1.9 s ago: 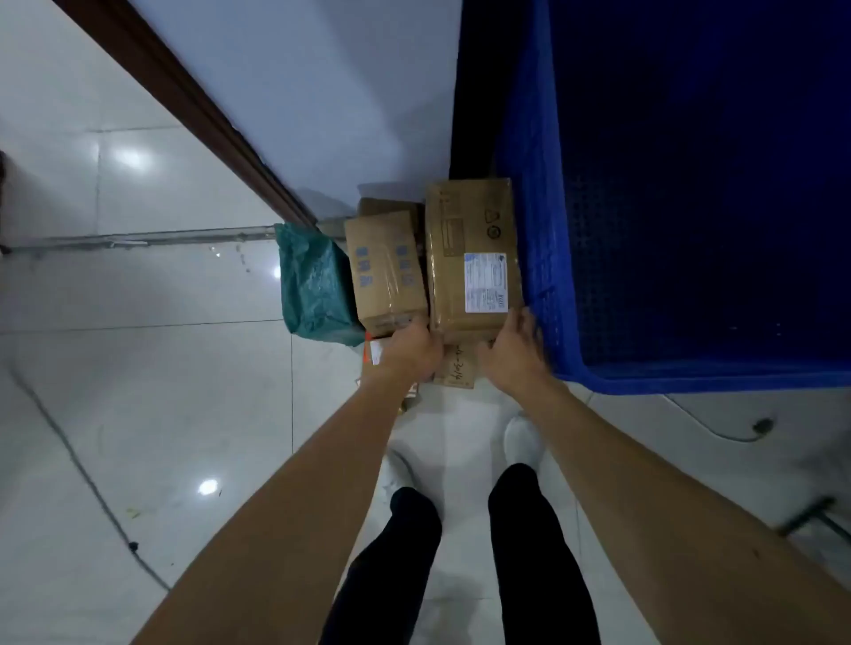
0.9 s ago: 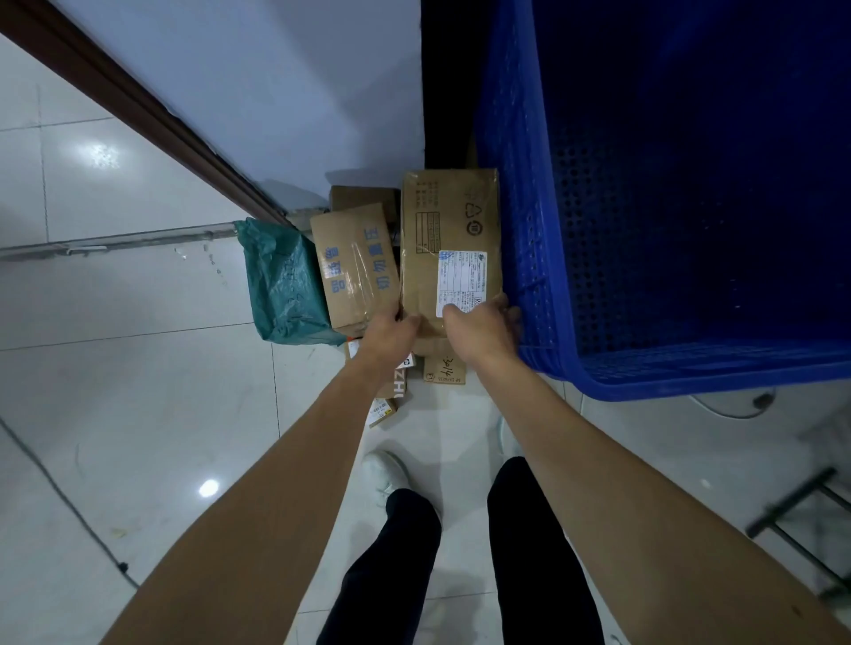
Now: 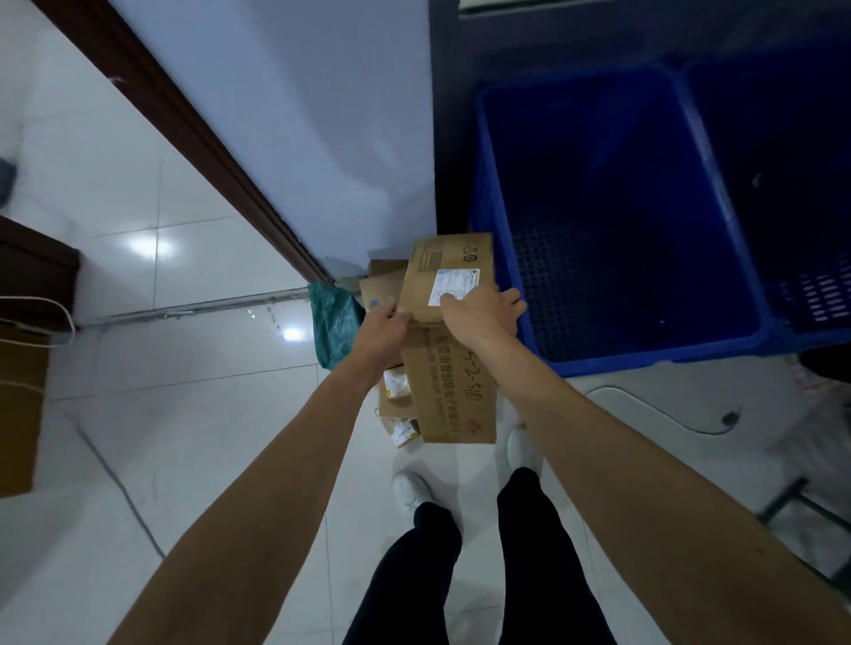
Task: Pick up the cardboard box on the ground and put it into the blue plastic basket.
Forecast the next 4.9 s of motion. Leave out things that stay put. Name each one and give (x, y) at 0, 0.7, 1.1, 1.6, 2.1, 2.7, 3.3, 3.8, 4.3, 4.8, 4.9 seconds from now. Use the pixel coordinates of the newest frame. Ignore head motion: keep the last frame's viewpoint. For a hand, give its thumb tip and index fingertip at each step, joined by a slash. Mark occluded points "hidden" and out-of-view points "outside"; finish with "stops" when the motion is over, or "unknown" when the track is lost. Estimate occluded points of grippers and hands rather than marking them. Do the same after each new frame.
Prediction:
large cardboard box marked 2-4: (449, 332) (489, 282) (656, 297) outside outside outside (806, 204) (780, 220) (758, 228) (753, 235) (750, 242)
left hand: (404, 312)/(417, 317) (483, 208)/(494, 195) outside outside outside outside (784, 219)/(756, 231) (775, 195)/(720, 234) (790, 182)/(729, 225) (804, 182)/(749, 224) (803, 193)/(729, 237)
right hand: (447, 294)/(483, 293) (620, 241)/(608, 238) outside outside outside outside outside (819, 192)/(802, 196) outside outside outside

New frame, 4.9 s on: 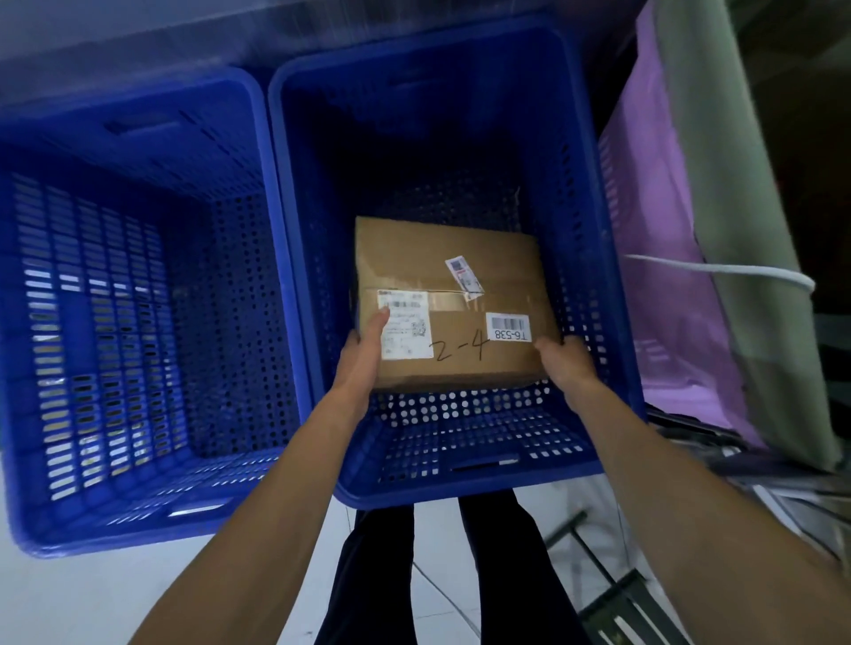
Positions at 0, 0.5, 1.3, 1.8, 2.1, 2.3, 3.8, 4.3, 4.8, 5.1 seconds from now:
large cardboard box marked 2-4: (453, 303) (458, 348) (450, 355) (451, 374) stops
cardboard box with green CHULV logo: (30, 405) (30, 405) (30, 405) (30, 405) (30, 405) (30, 405) (30, 405) (30, 405) (18, 398) (2, 403)
left hand: (382, 302)/(374, 323) (413, 383)/(382, 391) (415, 389)/(407, 397) (423, 412)/(411, 425) (346, 455)/(311, 430) (249, 501)/(223, 466) outside outside (23, 433)/(31, 426) (6, 430)/(17, 421)
right hand: (538, 338)/(559, 340) (520, 391)/(556, 384) (510, 401)/(513, 403) (526, 430)/(534, 423) (498, 429)/(506, 415) (412, 445)/(435, 429) outside outside (32, 429)/(59, 406) (17, 423)/(36, 396)

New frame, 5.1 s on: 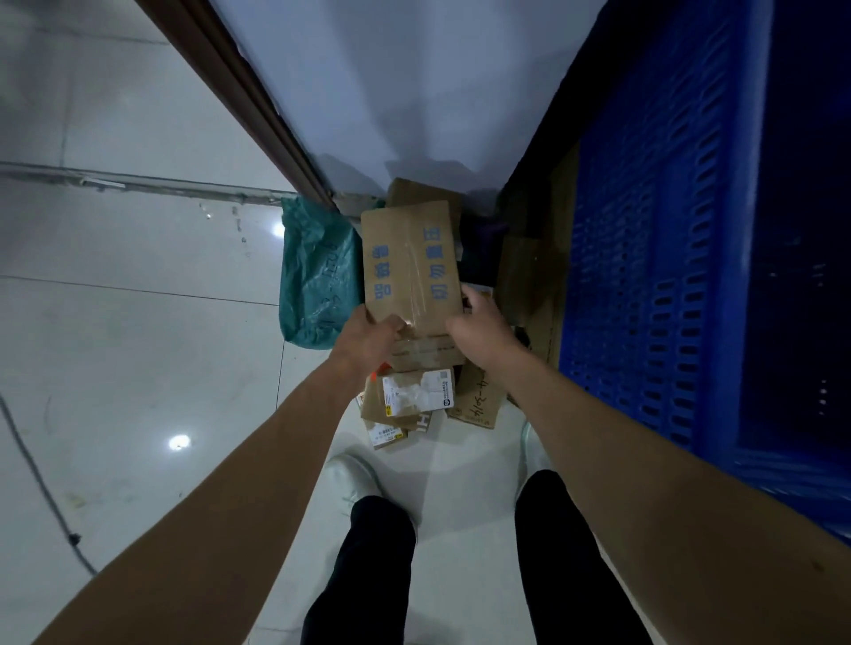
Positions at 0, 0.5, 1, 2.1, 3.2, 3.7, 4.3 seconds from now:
cardboard box with green CHULV logo: (412, 282) (484, 258) hidden hidden hidden hidden outside
left hand: (399, 321)/(391, 312) (460, 313)/(443, 291) unknown
right hand: (446, 317)/(448, 286) (547, 295)/(551, 256) unknown

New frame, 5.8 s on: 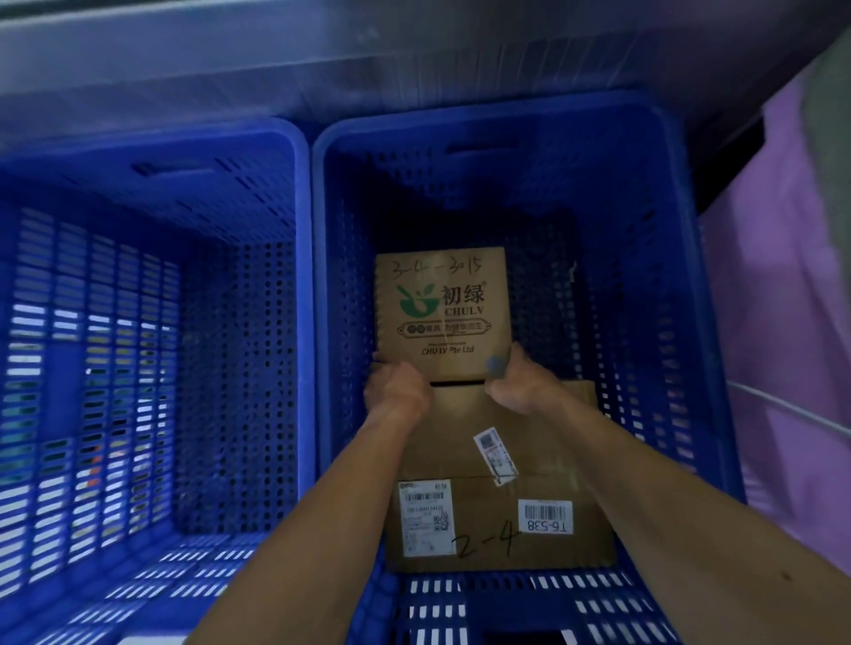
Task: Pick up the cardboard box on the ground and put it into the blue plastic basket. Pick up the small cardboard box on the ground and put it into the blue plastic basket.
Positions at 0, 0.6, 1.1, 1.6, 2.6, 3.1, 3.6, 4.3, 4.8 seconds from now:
small cardboard box with white label: (83, 515) (83, 515) (83, 515) (83, 515) (83, 515) (83, 515) (83, 515) (41, 523) outside
left hand: (409, 378)/(378, 365) (431, 492)/(409, 537) outside outside outside outside (9, 555)/(28, 534) outside/(22, 532) outside
right hand: (489, 384)/(513, 341) (516, 524)/(525, 495) outside/(324, 636) outside outside outside (55, 546)/(83, 537) (41, 513)/(78, 506) outside

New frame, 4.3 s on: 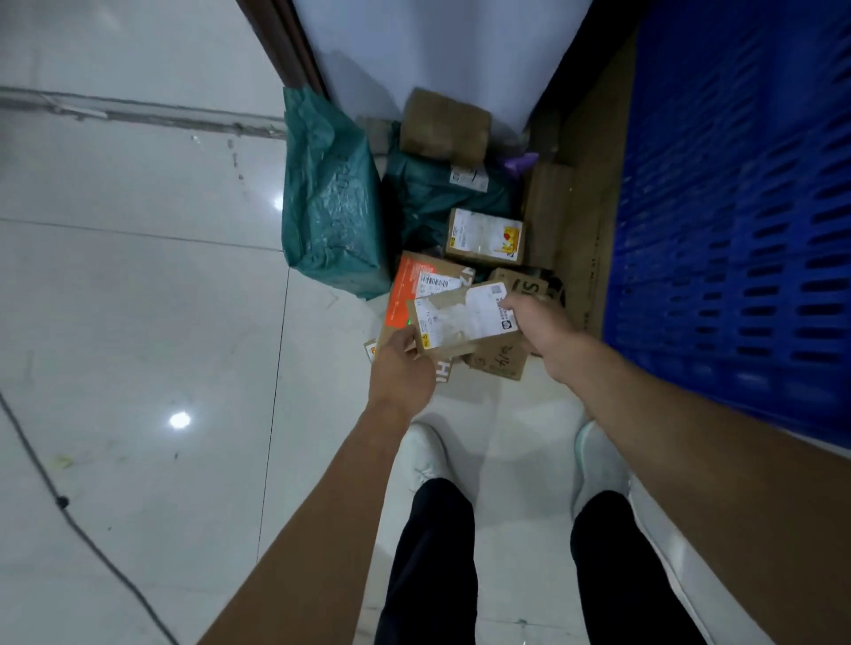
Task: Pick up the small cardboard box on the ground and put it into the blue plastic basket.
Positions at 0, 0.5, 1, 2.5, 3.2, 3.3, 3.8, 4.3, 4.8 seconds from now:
small cardboard box with white label: (464, 318) (561, 253) hidden outside outside outside outside outside outside
left hand: (420, 358)/(428, 326) (427, 357)/(438, 283) unknown
right hand: (499, 298)/(498, 306) outside/(753, 262) unknown

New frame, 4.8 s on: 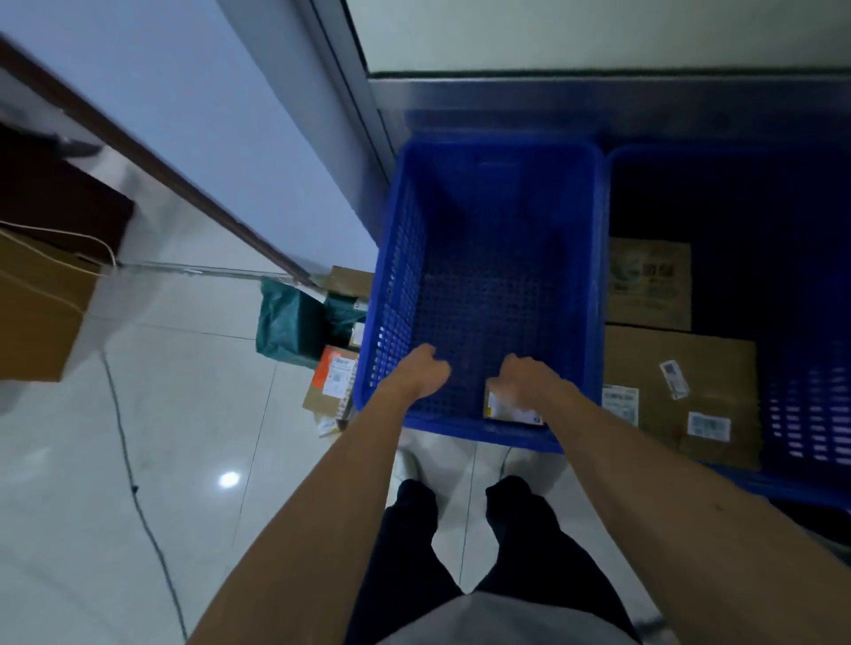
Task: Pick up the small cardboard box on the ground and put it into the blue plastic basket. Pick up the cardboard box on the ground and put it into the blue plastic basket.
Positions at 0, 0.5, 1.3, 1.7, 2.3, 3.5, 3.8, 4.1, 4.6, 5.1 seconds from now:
flat cardboard box with orange patch: (332, 382) (332, 382) (332, 382) (332, 382) (332, 382) (275, 380) (247, 378) (240, 358) (417, 377) (677, 429)
left hand: (445, 369)/(433, 351) (306, 391)/(311, 384) (198, 445)/(214, 444) (240, 439)/(250, 433) (295, 404)/(299, 390) (248, 380)/(257, 376) (218, 380)/(227, 365) (196, 365)/(204, 340) (353, 382)/(359, 344) (595, 420)/(598, 387)
right hand: (488, 379)/(503, 387) (356, 377)/(370, 392) (265, 443)/(281, 450) (297, 435)/(316, 438) (337, 402)/(345, 403) (277, 391)/(304, 379) (253, 397)/(279, 378) (247, 383)/(278, 355) (431, 420)/(459, 380) (715, 480)/(731, 437)

